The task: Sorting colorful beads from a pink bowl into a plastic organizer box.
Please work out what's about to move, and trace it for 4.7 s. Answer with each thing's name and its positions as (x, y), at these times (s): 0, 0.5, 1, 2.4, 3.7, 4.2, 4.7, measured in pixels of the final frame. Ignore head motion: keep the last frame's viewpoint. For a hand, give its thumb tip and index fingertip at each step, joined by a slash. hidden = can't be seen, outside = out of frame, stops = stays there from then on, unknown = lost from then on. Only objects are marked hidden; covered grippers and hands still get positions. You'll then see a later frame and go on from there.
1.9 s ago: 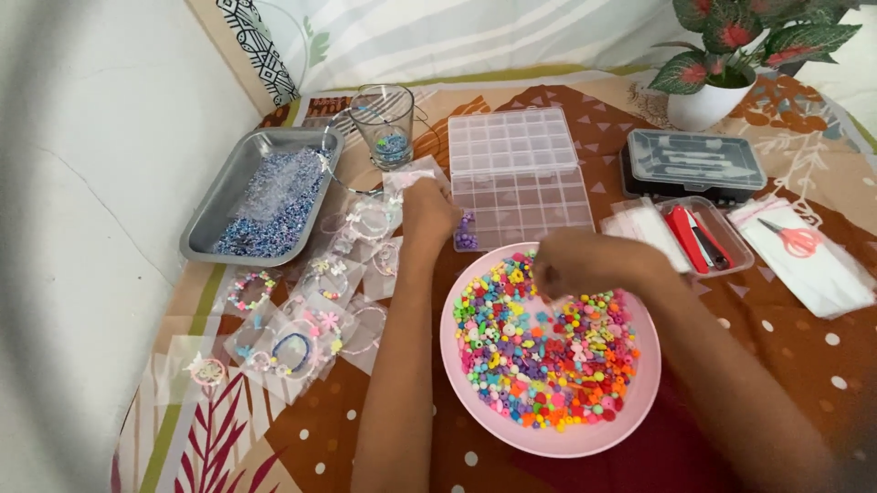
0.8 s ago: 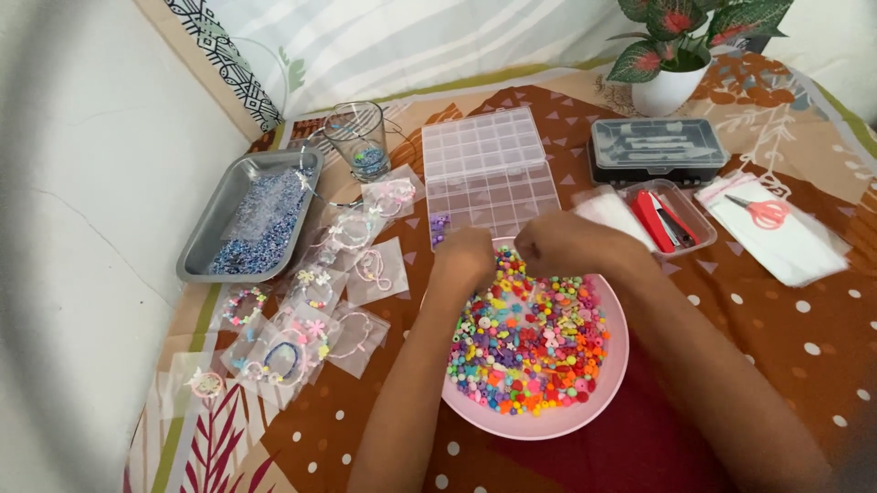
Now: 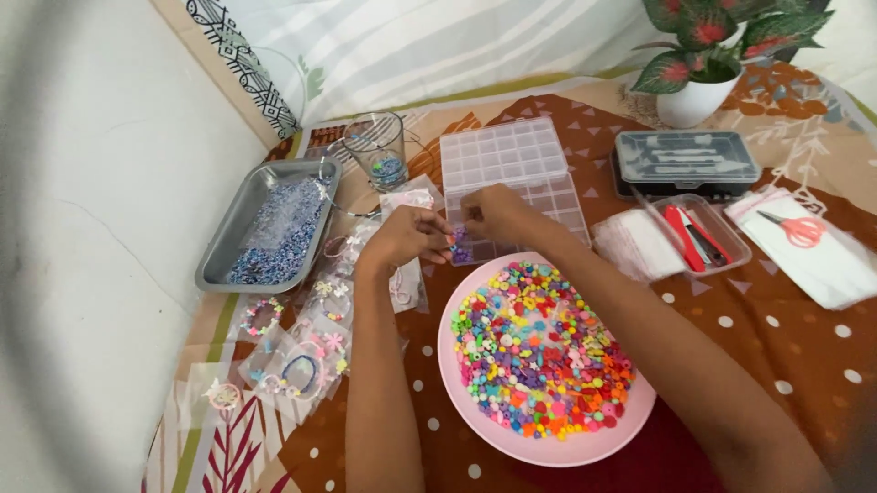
left hand: (452, 241)/(452, 234) (451, 240)/(451, 230) (479, 226)/(480, 217) (453, 227)/(459, 224) (519, 291)/(516, 278) (540, 304)/(543, 294) (509, 294)/(515, 289)
right hand: (466, 229)/(471, 226) (472, 212)/(463, 204) (481, 233)/(485, 218) (538, 293)/(536, 291) (570, 282)/(567, 286) (592, 277)/(580, 273) (543, 317)/(537, 308)

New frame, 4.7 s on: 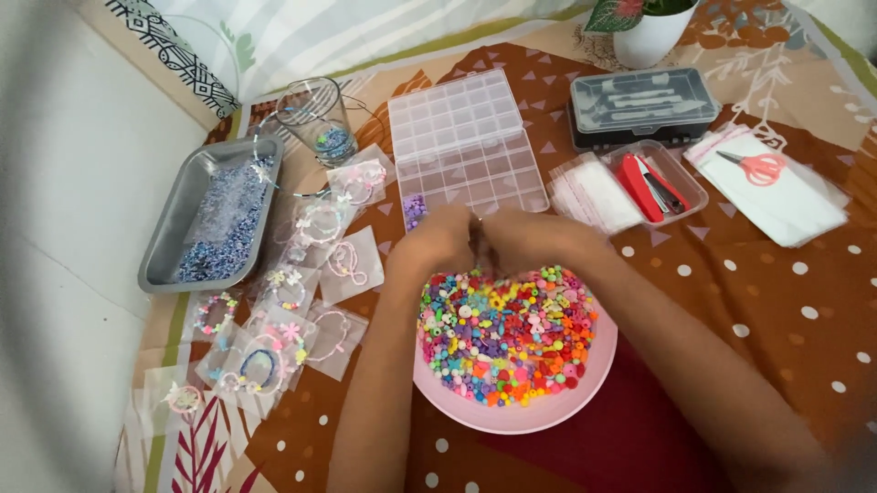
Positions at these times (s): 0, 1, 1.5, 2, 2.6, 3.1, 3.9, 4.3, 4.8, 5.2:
left hand: (466, 266)/(472, 259) (479, 276)/(474, 256) (469, 265)/(467, 257) (406, 201)/(415, 192) (402, 206)/(408, 197) (399, 206)/(405, 197) (407, 204)/(406, 197) (406, 202)/(408, 195) (434, 234)/(437, 240) (450, 292)/(435, 270)
right hand: (502, 286)/(496, 277) (504, 264)/(505, 258) (510, 264)/(484, 242) (509, 264)/(509, 261) (421, 197)/(424, 200) (421, 190)/(414, 193) (424, 194)/(414, 197) (447, 224)/(442, 231) (468, 259)/(473, 258) (500, 270)/(495, 262)

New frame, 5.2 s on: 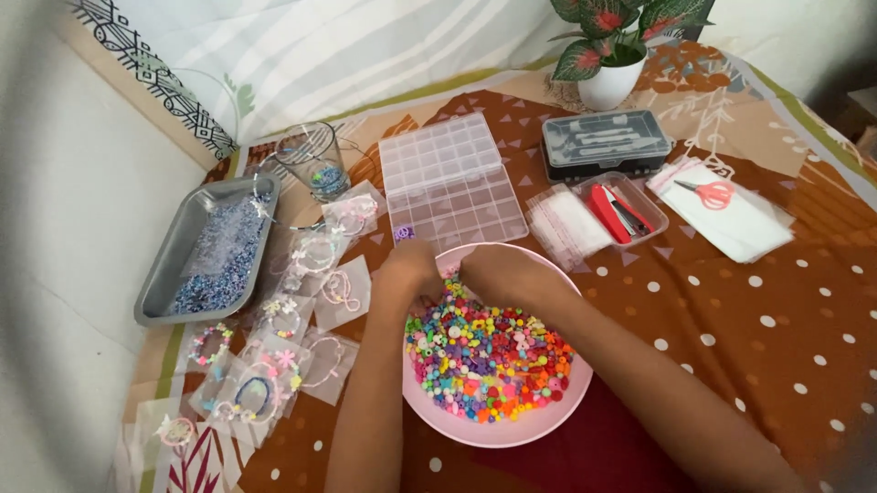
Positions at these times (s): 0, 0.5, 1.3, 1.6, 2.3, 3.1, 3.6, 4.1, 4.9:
left hand: (440, 315)/(425, 295) (474, 280)/(472, 276) (465, 303)/(456, 291) (457, 280)/(454, 280) (465, 292)/(466, 280) (455, 284)/(458, 280) (455, 287)/(457, 278) (458, 277)/(453, 272) (471, 278)/(463, 275)
right hand: (487, 293)/(482, 286) (505, 281)/(495, 278) (498, 293)/(494, 296) (503, 282)/(503, 283) (511, 280)/(511, 270) (504, 281)/(499, 274) (486, 281)/(479, 272) (506, 273)/(506, 277) (505, 285)/(506, 282)

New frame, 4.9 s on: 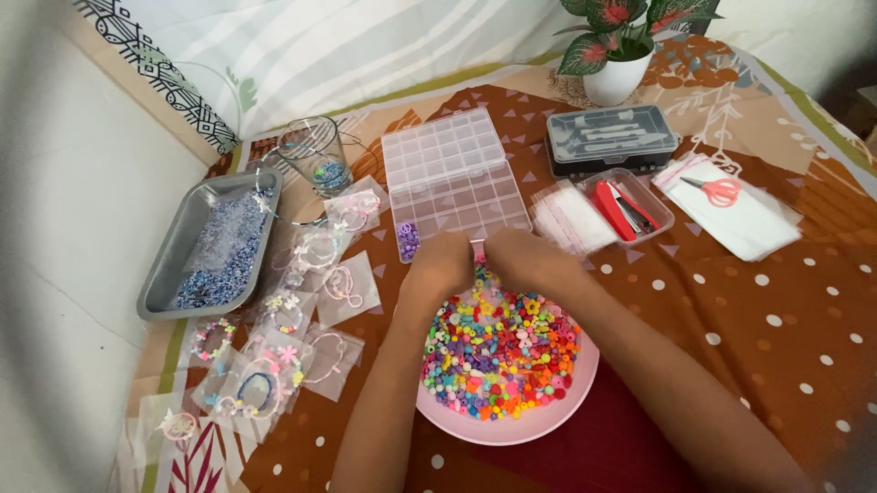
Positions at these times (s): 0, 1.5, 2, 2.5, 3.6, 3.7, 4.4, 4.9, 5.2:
left hand: (473, 274)/(466, 271) (451, 271)/(445, 261) (431, 268)/(437, 269) (419, 241)/(424, 240) (410, 219)/(412, 211) (410, 221)/(412, 211) (402, 210)/(407, 201) (412, 207)/(419, 200) (430, 286)/(425, 285)
right hand: (507, 281)/(508, 278) (477, 271)/(478, 272) (472, 288)/(474, 288) (477, 290)/(470, 278) (427, 211)/(413, 217) (431, 212)/(415, 219) (444, 234)/(430, 239) (457, 295)/(455, 296) (474, 284)/(469, 287)

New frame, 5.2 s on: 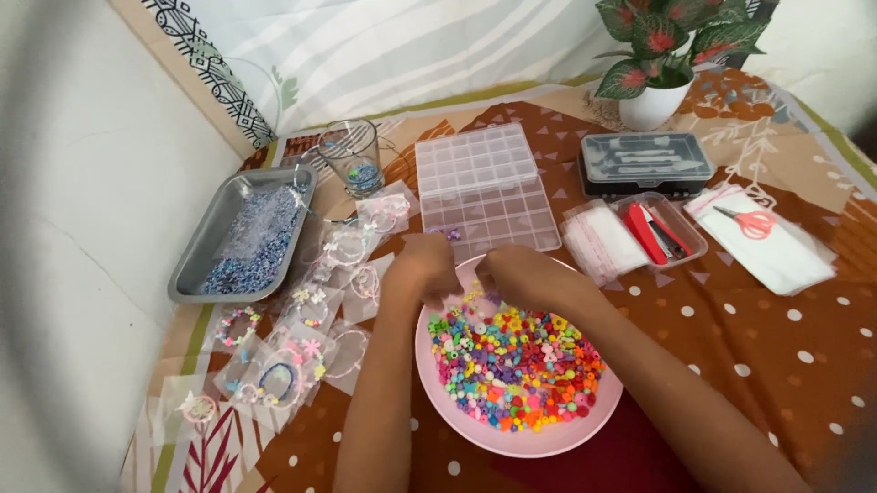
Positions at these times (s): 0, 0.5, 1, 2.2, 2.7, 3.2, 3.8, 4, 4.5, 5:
left hand: (457, 294)/(452, 293) (471, 314)/(468, 295) (468, 291)/(465, 285) (482, 284)/(484, 275) (483, 290)/(483, 275) (439, 230)/(443, 223) (442, 224)/(447, 222) (446, 227)/(451, 225) (440, 225)/(445, 221) (427, 233)/(432, 230)
right hand: (502, 296)/(496, 298) (513, 303)/(509, 299) (507, 291)/(501, 293) (525, 238)/(507, 239) (518, 242)/(510, 240) (477, 228)/(472, 226) (487, 224)/(470, 227) (500, 231)/(487, 233) (485, 239)/(483, 238) (467, 229)/(464, 229)

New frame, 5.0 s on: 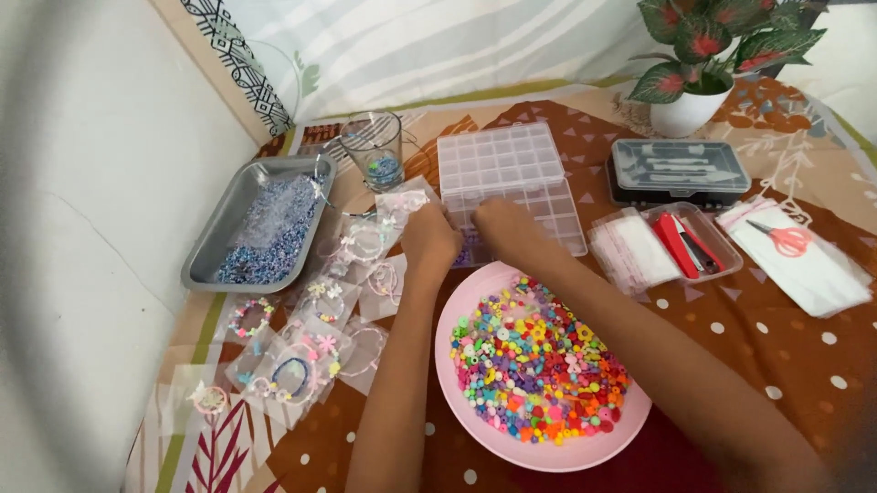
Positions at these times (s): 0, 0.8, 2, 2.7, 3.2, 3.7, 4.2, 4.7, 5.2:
left hand: (449, 233)/(454, 231) (491, 280)/(491, 284) (497, 295)/(493, 286) (485, 280)/(483, 284) (485, 285)/(490, 278) (480, 280)/(492, 278) (460, 234)/(467, 228) (454, 225)/(463, 217) (463, 230)/(476, 225)
right hand: (489, 231)/(485, 231) (531, 284)/(525, 289) (524, 305)/(528, 299) (547, 320)/(544, 315) (532, 317)/(527, 303) (535, 285)/(538, 290) (480, 239)/(493, 241) (490, 216)/(487, 217) (507, 224)/(494, 225)

